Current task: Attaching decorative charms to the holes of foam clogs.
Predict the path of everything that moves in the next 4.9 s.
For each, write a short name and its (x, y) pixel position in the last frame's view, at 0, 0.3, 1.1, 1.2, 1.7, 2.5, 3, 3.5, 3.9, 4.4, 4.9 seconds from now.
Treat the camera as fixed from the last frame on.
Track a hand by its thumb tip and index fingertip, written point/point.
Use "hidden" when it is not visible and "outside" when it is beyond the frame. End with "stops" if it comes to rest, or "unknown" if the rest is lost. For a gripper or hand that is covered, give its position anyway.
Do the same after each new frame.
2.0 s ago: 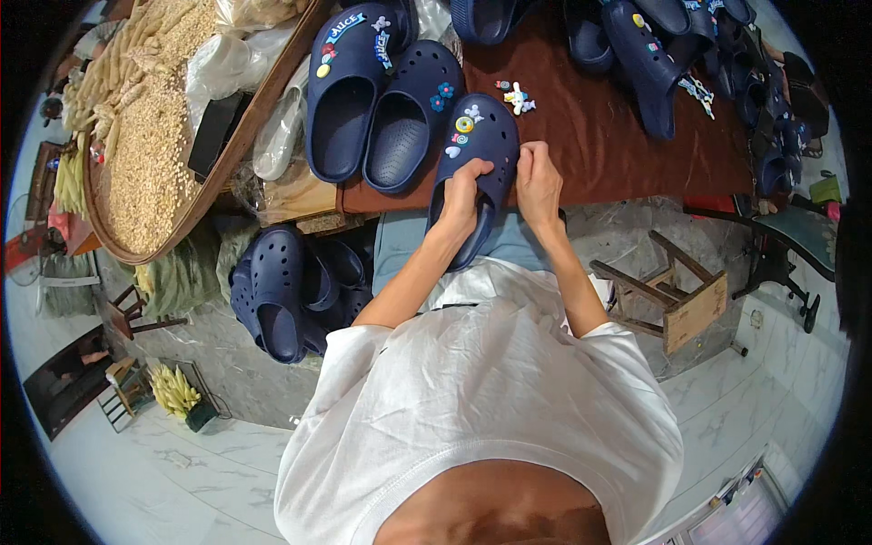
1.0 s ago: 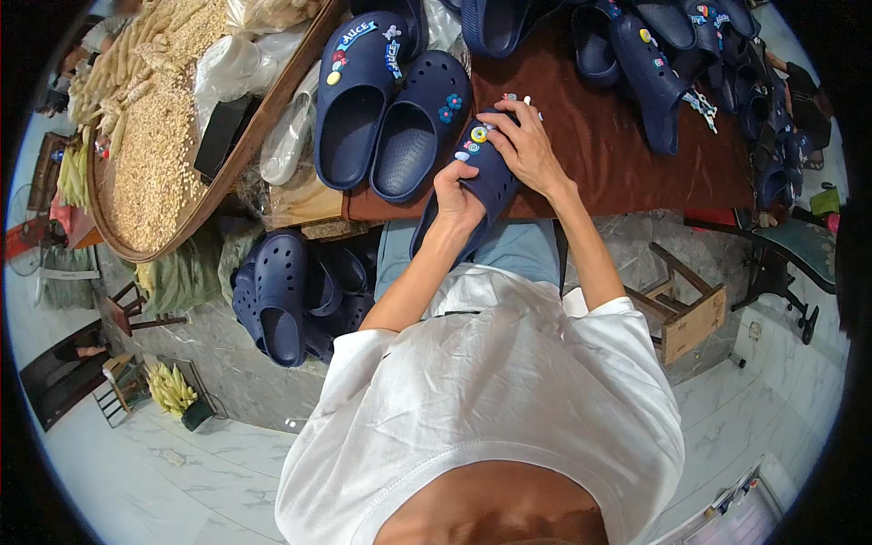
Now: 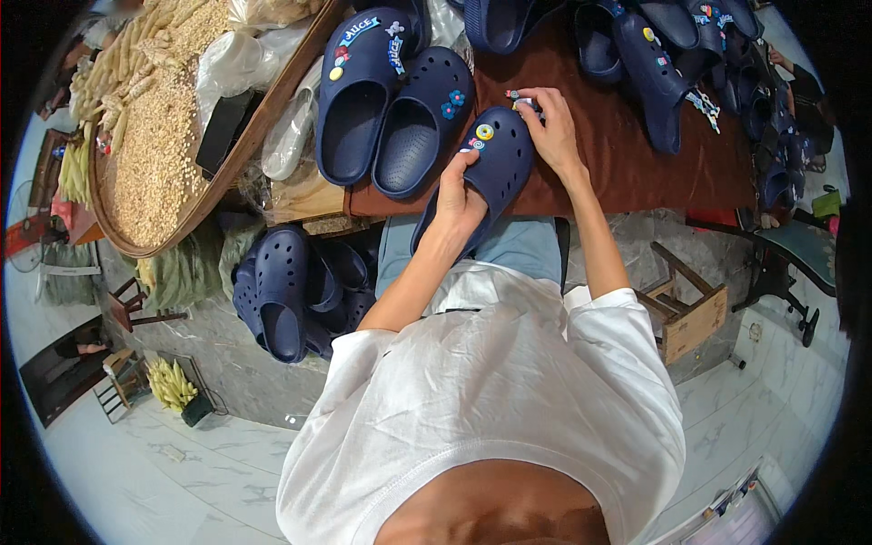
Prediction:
round yellow charm: (485, 132) (483, 134) (504, 136) (510, 128) hidden hidden (520, 119) stops
small pink charm: (477, 144) (477, 144) (477, 144) (477, 144) (477, 144) (494, 132) hidden hidden hidden hidden hidden
pale blue heart charm: (461, 155) (461, 155) (461, 155) (461, 155) (461, 155) (461, 155) (461, 155) (453, 164) (454, 168) (530, 101) hidden
left hand: (472, 152)/(486, 142) (468, 147)/(485, 139) (464, 146)/(482, 139) (465, 144)/(483, 138) (454, 149)/(470, 146) (453, 151)/(477, 144) (448, 157)/(468, 158) (450, 167)/(461, 165) (450, 169)/(463, 164) (458, 169)/(480, 167) (490, 185)/(498, 180)
right hand: (521, 106)/(521, 95) (485, 137)/(480, 121) (497, 140)/(503, 131) (507, 129)/(512, 121) (495, 125)/(491, 110) (497, 131)/(498, 130) (514, 114)/(513, 102) (462, 164)/(463, 152) (464, 166)/(467, 157) (530, 105)/(532, 97) (546, 141)/(545, 131)

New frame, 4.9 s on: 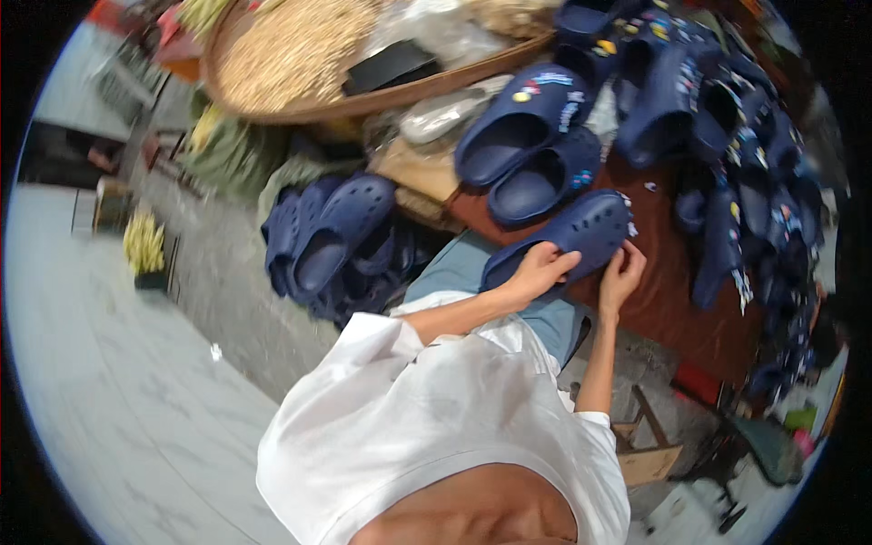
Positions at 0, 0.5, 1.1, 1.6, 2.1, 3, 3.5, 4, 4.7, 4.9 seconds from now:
navy foam clog: (561, 245) (425, 209) (404, 146) (419, 136) (429, 144) stops
navy foam clog: (546, 178) (546, 178) (546, 178) (546, 178) (551, 185) (545, 208) (554, 213) stops
blue flower charm: (576, 182) (576, 182) (576, 182) (576, 182) (577, 195) (578, 218) (590, 240) (624, 231) hidden hidden
blue flower charm: (594, 180) (594, 180) (594, 180) (594, 180) (594, 180) (594, 180) (594, 180) (594, 180) (595, 224) (585, 244)
left hand: (577, 255)/(579, 256) (420, 202)/(432, 205) (412, 140)/(412, 149) (419, 153)/(413, 154) (503, 219)/(504, 202) (563, 214)/(558, 220) (567, 221)/(567, 221) (569, 214)/(570, 219) stops
right hand: (621, 249)/(624, 242) (615, 250)/(617, 241) (612, 254)/(613, 244) (595, 234)/(602, 227) (560, 197)/(583, 191) (572, 215)/(580, 225) (598, 234)/(590, 233) (617, 226)/(621, 230) (588, 223)/(595, 226) (598, 230)/(598, 231)

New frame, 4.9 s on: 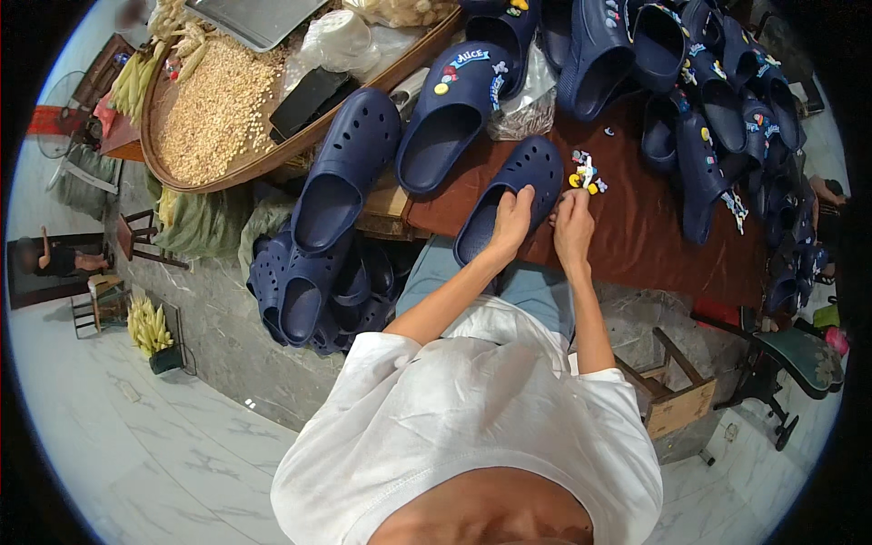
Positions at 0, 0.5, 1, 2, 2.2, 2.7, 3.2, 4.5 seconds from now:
navy foam clog: (510, 196) (514, 196) (491, 209) (429, 177) (445, 148) (456, 68) (460, 78) (460, 78)
navy foam clog: (448, 116) (448, 116) (448, 116) (518, 186) (523, 192) (524, 190) (510, 190) (499, 203)
blue flower charm: (555, 215) (578, 195) stops
blue lettered banner charm: (495, 91) (495, 91) (495, 91) (495, 91) (495, 91) (495, 91) (495, 91) (538, 170)
left hand: (528, 185)/(532, 197) (523, 182)/(532, 188) (458, 223)/(473, 218) (388, 190)/(403, 181) (421, 147)/(433, 152) (443, 60)/(455, 55) (482, 113)/(478, 95) (506, 192)/(512, 189)
right hand: (567, 196)/(568, 196) (588, 180)/(591, 172) (551, 153)/(552, 146) (539, 203)/(551, 186) (543, 211)/(554, 191) (540, 210)/(555, 192) (526, 210)/(542, 198) (532, 176)/(548, 183)

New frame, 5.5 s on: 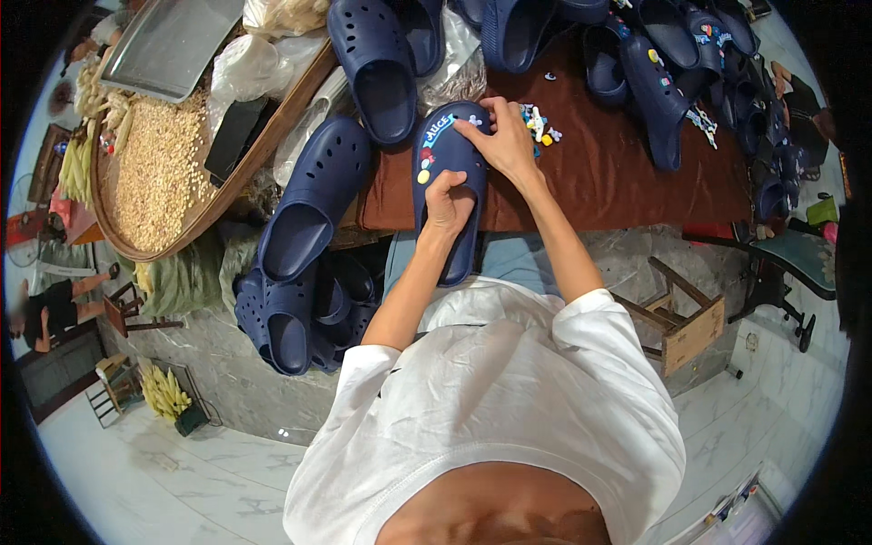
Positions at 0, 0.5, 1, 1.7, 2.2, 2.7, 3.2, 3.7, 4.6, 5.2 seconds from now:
navy foam clog: (452, 184) (451, 184) (450, 187) (445, 194) (445, 195) (453, 191) (446, 195) (445, 198) (437, 199) (454, 193)
Alice banner charm: (437, 129) (437, 129) (437, 129) (437, 129) (461, 138) (487, 123) (502, 115) stops
left hand: (462, 171)/(466, 152) (458, 177)/(463, 157) (457, 178)/(455, 178) (456, 184)/(461, 154) (450, 184)/(452, 150) (436, 173)/(444, 158) (432, 178)/(439, 163) (439, 181)/(445, 163) (441, 174)/(448, 160) (421, 181)/(430, 175)
right hand: (460, 125)/(486, 105) (471, 122)/(478, 107) (510, 115)/(510, 116) (484, 125)/(486, 111) (446, 149)/(451, 138) (498, 115)/(505, 104) (432, 159)/(429, 150) (447, 156)/(438, 153) (459, 150)/(460, 141) (550, 85)/(546, 71)

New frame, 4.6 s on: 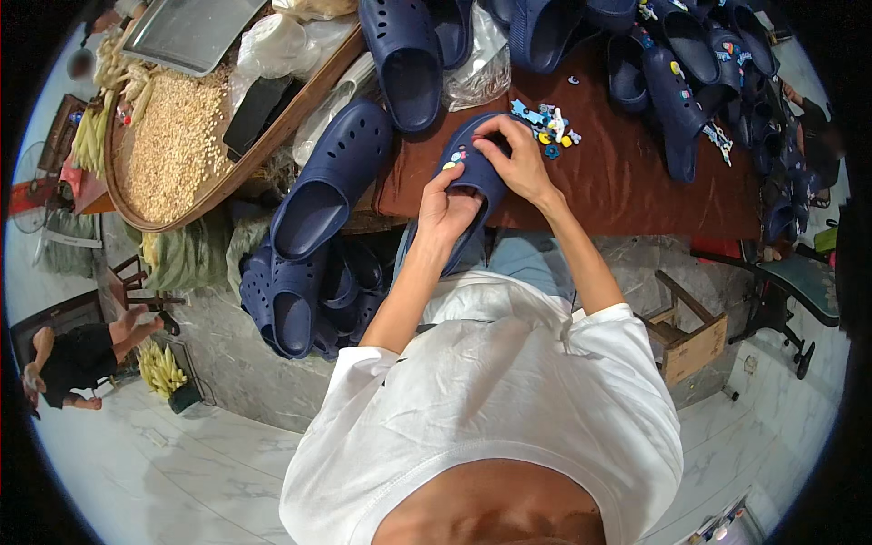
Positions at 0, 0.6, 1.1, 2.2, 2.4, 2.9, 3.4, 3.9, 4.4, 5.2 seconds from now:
navy foam clog: (455, 191) (471, 188) (470, 187) (477, 188) (471, 184) (473, 185) (477, 188) (463, 177) (459, 139) (340, 69)
pale yellow round charm: (448, 166) (448, 166) (448, 166) (448, 166) (448, 166) (448, 166) (437, 173) (494, 153) (542, 138) hidden
tiny blue and white charm: (574, 79) (573, 82) (553, 110) hidden hidden hidden hidden hidden hidden hidden
left hand: (461, 166)/(469, 154) (440, 171)/(450, 167) (440, 169)/(451, 167) (453, 171)/(464, 166) (450, 165)/(462, 161) (445, 172)/(459, 174) (433, 176)/(451, 179) (428, 172)/(446, 172) (413, 157)/(433, 149) (244, 85)/(248, 68)
right hand: (481, 144)/(483, 135) (573, 90)/(570, 76) (559, 115)/(554, 99) (464, 156)/(466, 153) (474, 140)/(475, 140) (503, 114)/(498, 102) (442, 174)/(448, 167) (482, 126)/(482, 128) (549, 140)/(551, 128) (530, 166)/(530, 156)

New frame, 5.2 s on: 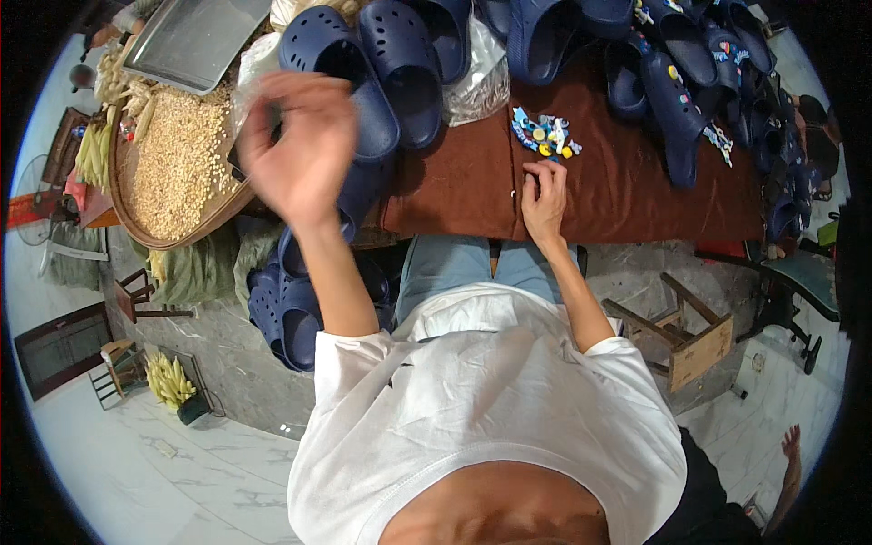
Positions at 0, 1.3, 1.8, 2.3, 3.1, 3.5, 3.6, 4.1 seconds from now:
left hand: (244, 117)/(246, 100) (259, 374)/(337, 402) (459, 208)/(467, 195) (460, 205)/(469, 190) (463, 193)/(470, 181) stops
right hand: (532, 178)/(531, 167) (547, 177)/(542, 170) (531, 199)/(527, 191) (525, 201)/(522, 189) (527, 211)/(525, 192) (546, 205)/(543, 194) (551, 204)/(548, 193) (543, 203)/(544, 195)

